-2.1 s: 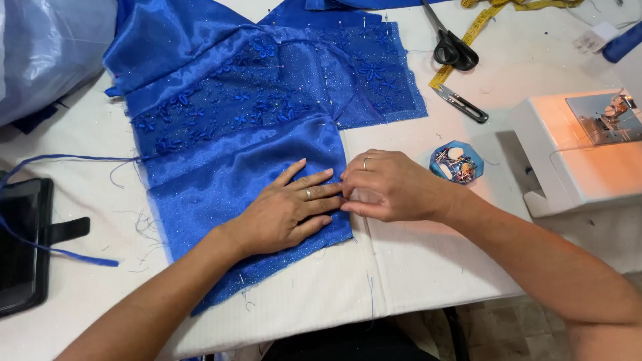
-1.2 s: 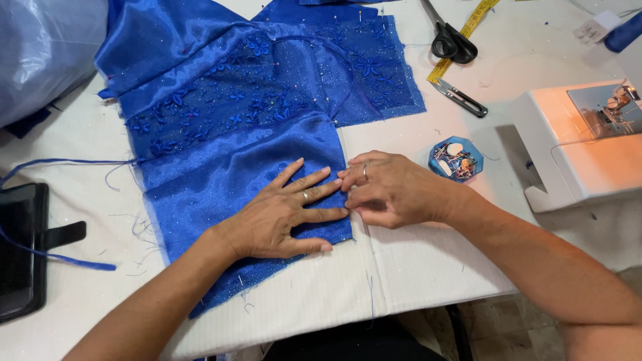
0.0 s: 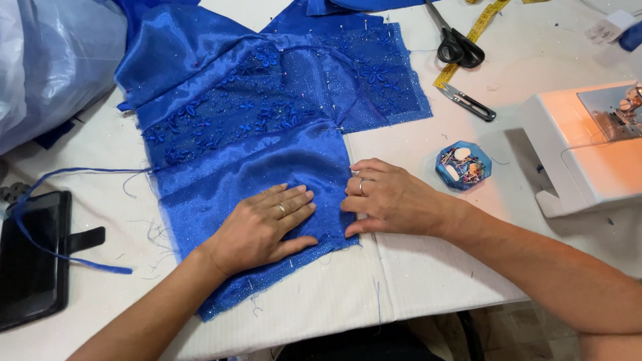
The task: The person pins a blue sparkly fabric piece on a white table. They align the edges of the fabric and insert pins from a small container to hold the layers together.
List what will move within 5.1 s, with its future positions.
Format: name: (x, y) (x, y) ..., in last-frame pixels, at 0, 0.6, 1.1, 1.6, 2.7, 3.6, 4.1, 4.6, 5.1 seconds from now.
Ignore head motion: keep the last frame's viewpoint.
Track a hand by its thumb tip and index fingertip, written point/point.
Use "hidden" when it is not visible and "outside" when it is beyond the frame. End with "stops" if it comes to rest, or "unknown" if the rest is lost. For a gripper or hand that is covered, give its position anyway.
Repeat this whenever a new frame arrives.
blue sparkly satin and lace fabric piece: (257, 142) (260, 141) (263, 131) (267, 129) (255, 134) (254, 136) (254, 136) (258, 138) (266, 140)
left hand: (318, 239)/(316, 205) (301, 247)/(301, 189) (354, 228)/(354, 226) (342, 241)/(355, 228) (337, 245)/(354, 231) (337, 245)/(355, 232) (334, 244)/(355, 233) (341, 251)/(356, 232) (336, 250)/(350, 223)
right hand: (341, 237)/(349, 207) (350, 241)/(345, 190) (350, 243)/(353, 201) (356, 242)/(355, 205) (452, 153)/(450, 155) (358, 197)/(359, 201) (357, 197)/(351, 197) stops

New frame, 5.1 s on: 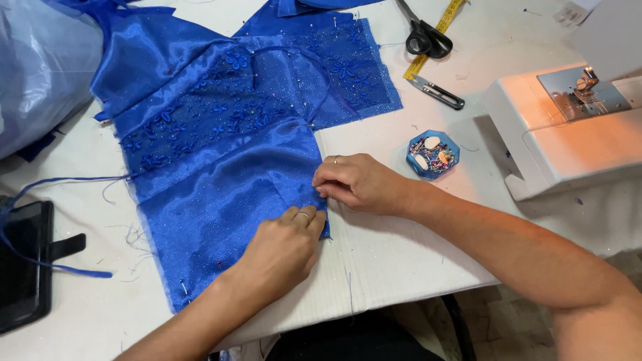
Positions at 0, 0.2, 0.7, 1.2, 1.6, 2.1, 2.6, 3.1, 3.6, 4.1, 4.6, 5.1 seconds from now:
left hand: (308, 242)/(320, 215) (311, 228)/(319, 221) (312, 226)/(320, 213) (323, 210)/(317, 210) (314, 217)/(316, 216) (313, 201)/(311, 200) (304, 197)/(304, 202) (297, 193)/(297, 201) (300, 194)/(297, 200) (300, 199)/(299, 201) (305, 220)/(298, 202) (291, 212)/(299, 203)
right hand: (321, 189)/(318, 189) (321, 188)/(318, 190) (314, 183)/(317, 186) (315, 183)/(317, 187) (316, 182)/(318, 186) (313, 178)/(309, 182) (311, 182)/(308, 186) (320, 181)/(319, 183) (320, 201)/(323, 200) (316, 195)/(314, 193) (308, 203)/(302, 189) (305, 202)/(301, 197)

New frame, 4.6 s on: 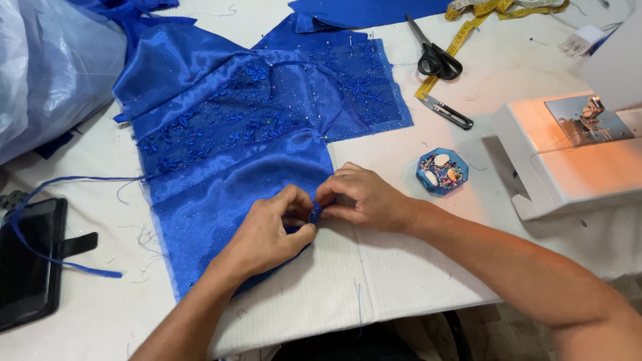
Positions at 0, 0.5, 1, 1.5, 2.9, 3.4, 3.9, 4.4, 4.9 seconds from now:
left hand: (318, 228)/(311, 211) (304, 220)/(312, 212) (312, 217)/(309, 220) (309, 253)/(318, 234) (301, 243)/(316, 235) (311, 240)/(313, 240) (318, 238)/(314, 241) (313, 238)/(310, 240) (306, 260)/(307, 250)
right hand: (321, 212)/(316, 199) (319, 211)/(315, 206) (316, 214)/(312, 209) (331, 228)/(323, 227) (352, 248)/(339, 245) (349, 248)/(338, 243) (349, 251)/(333, 245) (348, 251)/(333, 244) (348, 251)/(341, 244)

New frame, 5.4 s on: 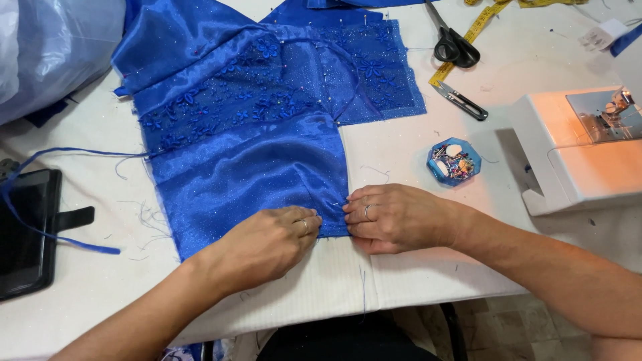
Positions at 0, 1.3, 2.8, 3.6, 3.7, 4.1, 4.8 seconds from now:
blue sparkly satin and lace fabric piece: (255, 129) (260, 125) (230, 120) (215, 128) (215, 129) (216, 125) (207, 122)
sewing pin: (337, 205) (349, 192) (279, 79) (238, 137) (239, 136) (241, 135) (270, 96)
left hand: (310, 238)/(310, 234) (316, 210)/(324, 205) (237, 163)/(233, 152) (232, 171)/(240, 154) (231, 166)/(241, 148) (242, 164)/(253, 155) (251, 151)/(251, 160)
right hand: (352, 240)/(351, 231) (359, 197)/(347, 193) (284, 86)/(268, 75) (233, 137)/(241, 145) (236, 135)/(244, 144) (239, 137)/(248, 141) (271, 102)/(261, 88)

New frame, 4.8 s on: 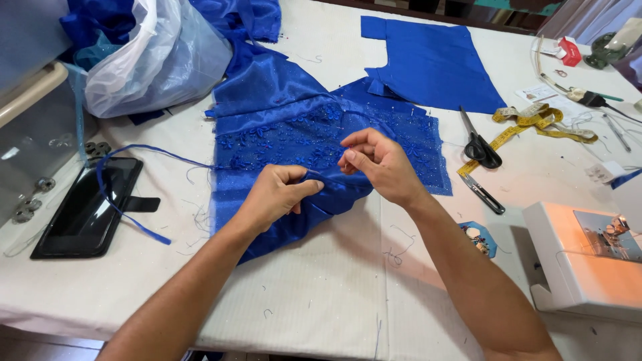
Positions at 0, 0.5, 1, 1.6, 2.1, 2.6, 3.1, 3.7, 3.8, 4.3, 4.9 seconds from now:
blue sparkly satin and lace fabric piece: (294, 155) (293, 155) (292, 155) (291, 154) (291, 154) (290, 155) (291, 155) (294, 159) (297, 158) (311, 167) (310, 167)
sewing pin: (344, 149) (328, 170) (323, 177) (323, 171) hidden hidden hidden hidden hidden hidden hidden
left hand: (319, 186)/(317, 192) (319, 192)/(319, 195) (323, 193)/(324, 194) (311, 183)/(308, 191) (310, 181)/(309, 188) (312, 181)/(311, 190) (321, 220)/(328, 193) (334, 228)/(345, 214) (336, 233)/(346, 222) (349, 275)/(348, 275) (339, 274)/(342, 278)
right hand: (347, 154)/(340, 142) (331, 167)/(326, 169) (326, 179)/(323, 179) (327, 171)/(326, 169) (334, 162)/(328, 158) (329, 181)/(325, 163) (349, 208)/(342, 191) (354, 221)/(349, 217) (355, 227)/(351, 223) (386, 270)/(378, 260) (474, 242)/(470, 244)

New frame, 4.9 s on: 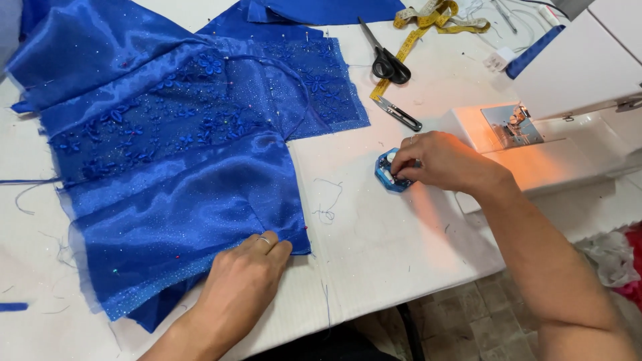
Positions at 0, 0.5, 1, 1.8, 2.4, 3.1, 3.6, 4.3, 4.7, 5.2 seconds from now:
blue sparkly satin and lace fabric piece: (191, 148) (190, 150) (183, 148) (174, 156) (127, 158) (128, 152) (130, 152) (129, 149) (134, 147) (138, 146)
sewing pin: hidden (404, 157) (367, 217) (310, 208) (212, 187) (217, 168) (220, 181) (214, 186) (217, 183) (224, 192)
left hand: (271, 259)/(276, 262) (277, 257)/(277, 261) (271, 257)/(274, 264) (276, 246)/(276, 246) (244, 217)/(250, 211) (234, 214)/(222, 190) (232, 210)/(220, 189) (238, 205)/(246, 196) (238, 209)/(248, 197) (245, 208)/(247, 198)
right hand: (400, 175)/(397, 178) (410, 155)/(407, 161) (389, 221)/(371, 217) (319, 217)/(311, 204) (216, 181)/(211, 179) (223, 159)/(216, 162) (222, 175)/(217, 181) (216, 182)/(218, 182) (216, 177)/(227, 183) (226, 192)/(233, 188)

